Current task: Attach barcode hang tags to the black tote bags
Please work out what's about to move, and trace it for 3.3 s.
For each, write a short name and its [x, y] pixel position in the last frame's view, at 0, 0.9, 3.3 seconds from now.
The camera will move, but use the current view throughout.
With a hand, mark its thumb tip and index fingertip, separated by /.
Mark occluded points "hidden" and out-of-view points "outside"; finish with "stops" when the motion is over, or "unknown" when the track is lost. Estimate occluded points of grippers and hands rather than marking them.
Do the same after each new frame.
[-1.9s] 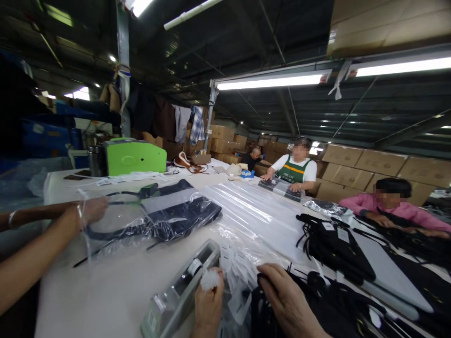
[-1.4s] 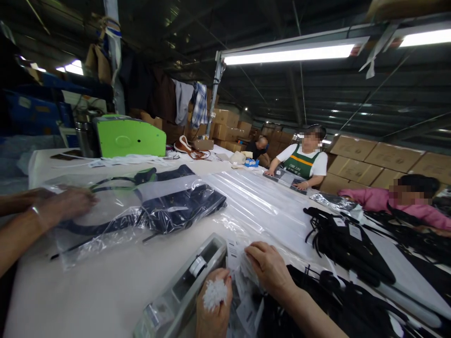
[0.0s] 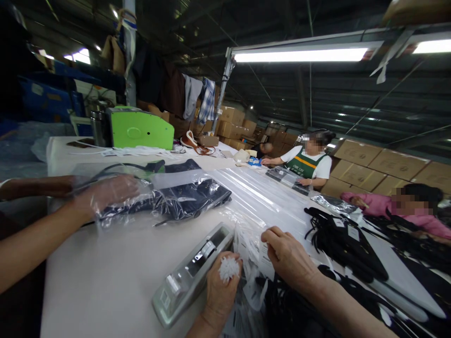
right hand: [275, 246]/[264, 247] [284, 249]/[264, 247] [271, 261]/[275, 259]

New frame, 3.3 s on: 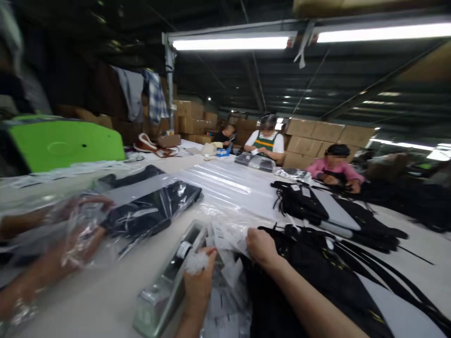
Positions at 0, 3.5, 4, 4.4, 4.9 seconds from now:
bundle of white stringed hang tags: [203, 262] [223, 278] stops
white barcode hang tag: hidden [242, 216] [249, 225] [252, 227] [255, 232]
left hand: [214, 248]/[214, 245] [235, 208]/[231, 212] [241, 217]/[238, 218] [241, 221]/[242, 220] [242, 223]/[243, 223]

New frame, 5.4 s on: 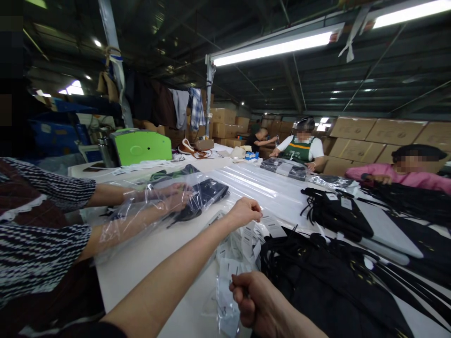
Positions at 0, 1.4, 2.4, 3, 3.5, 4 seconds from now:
bundle of white stringed hang tags: [238, 252] [238, 252] [244, 232] [235, 237] [240, 226] [233, 222]
white barcode hang tag: [273, 227] [265, 230] hidden [270, 250] stops
left hand: [259, 217]/[262, 217] [256, 231]/[264, 232] [242, 224]/[248, 224] [246, 247]/[251, 230] [248, 223]/[254, 224] [245, 228]/[252, 228]
right hand: [234, 282]/[232, 290] [267, 243]/[266, 235] [281, 222]/[272, 220] [283, 217]/[277, 215] [285, 219]/[279, 220] [257, 224]/[254, 231]

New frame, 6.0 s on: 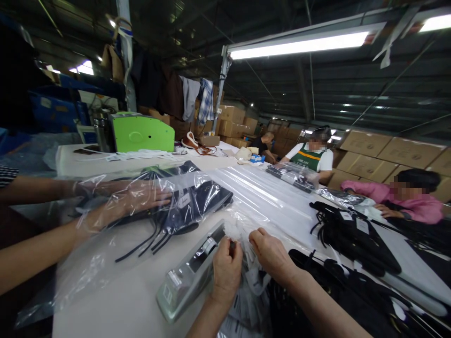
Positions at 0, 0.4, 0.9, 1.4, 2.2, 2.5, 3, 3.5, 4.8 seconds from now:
bundle of white stringed hang tags: [236, 238] [236, 238] [237, 238] [237, 238] [236, 242] [237, 243] [232, 245] [234, 242] [228, 272]
white barcode hang tag: hidden hidden hidden hidden hidden hidden hidden [261, 275] [293, 279]
left hand: [236, 243]/[237, 247] [236, 243]/[236, 250] [237, 243]/[236, 250] [238, 244]/[237, 250] [243, 241]/[242, 250] [240, 242]/[239, 259] [236, 240]/[238, 257] [237, 239]/[237, 249] [269, 276]/[274, 278]
right hand: [252, 240]/[250, 243] [255, 241]/[252, 244] [258, 242]/[255, 248] [264, 243]/[257, 243] [253, 249]/[254, 255] [255, 250]/[254, 257] [261, 249]/[261, 256] [277, 238]/[279, 248] [292, 243]/[293, 255]

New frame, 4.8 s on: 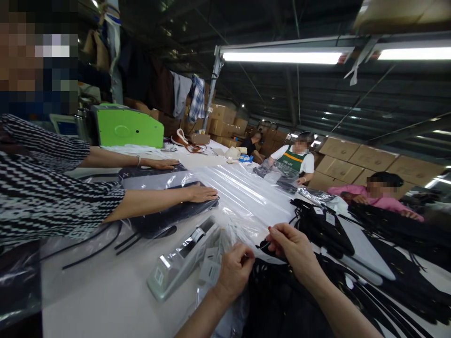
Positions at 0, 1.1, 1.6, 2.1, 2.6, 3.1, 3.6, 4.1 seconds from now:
white barcode hang tag: [268, 257] [263, 260] [263, 259] [262, 273] [249, 267] [243, 273] [242, 273] [237, 266]
left hand: [250, 258]/[253, 259] [255, 251]/[253, 252] [246, 253]/[243, 251] [246, 257]/[250, 252] [235, 249]/[239, 250] [233, 250]/[237, 251] [232, 248]/[237, 252] [230, 236]/[240, 247]
right hand: [268, 228]/[269, 238] [272, 253]/[270, 258] [272, 267]/[259, 243] [265, 244]/[255, 238] [269, 246]/[259, 240] [253, 257]/[238, 245] [246, 257]/[239, 259] [277, 237]/[274, 238]

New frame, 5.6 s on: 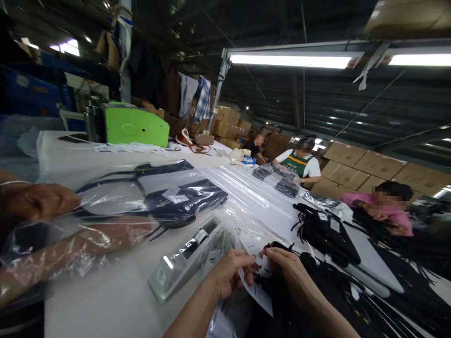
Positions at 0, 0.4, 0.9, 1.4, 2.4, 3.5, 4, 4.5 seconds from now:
white barcode hang tag: [256, 291] [256, 290] [247, 286] [247, 285] [246, 281] [365, 297] outside hidden
white barcode hang tag: [252, 248] [249, 250] [247, 250] [248, 251] [272, 262] stops
left hand: [256, 257]/[258, 266] [254, 266]/[252, 268] [241, 261]/[243, 263] [238, 261]/[238, 261] [239, 259]/[237, 260] [249, 249]/[243, 253] unknown
right hand: [265, 248]/[261, 258] [261, 269]/[263, 272] [262, 275]/[259, 273] [269, 249]/[265, 248] [248, 265]/[247, 269] [416, 299]/[391, 300] outside unknown

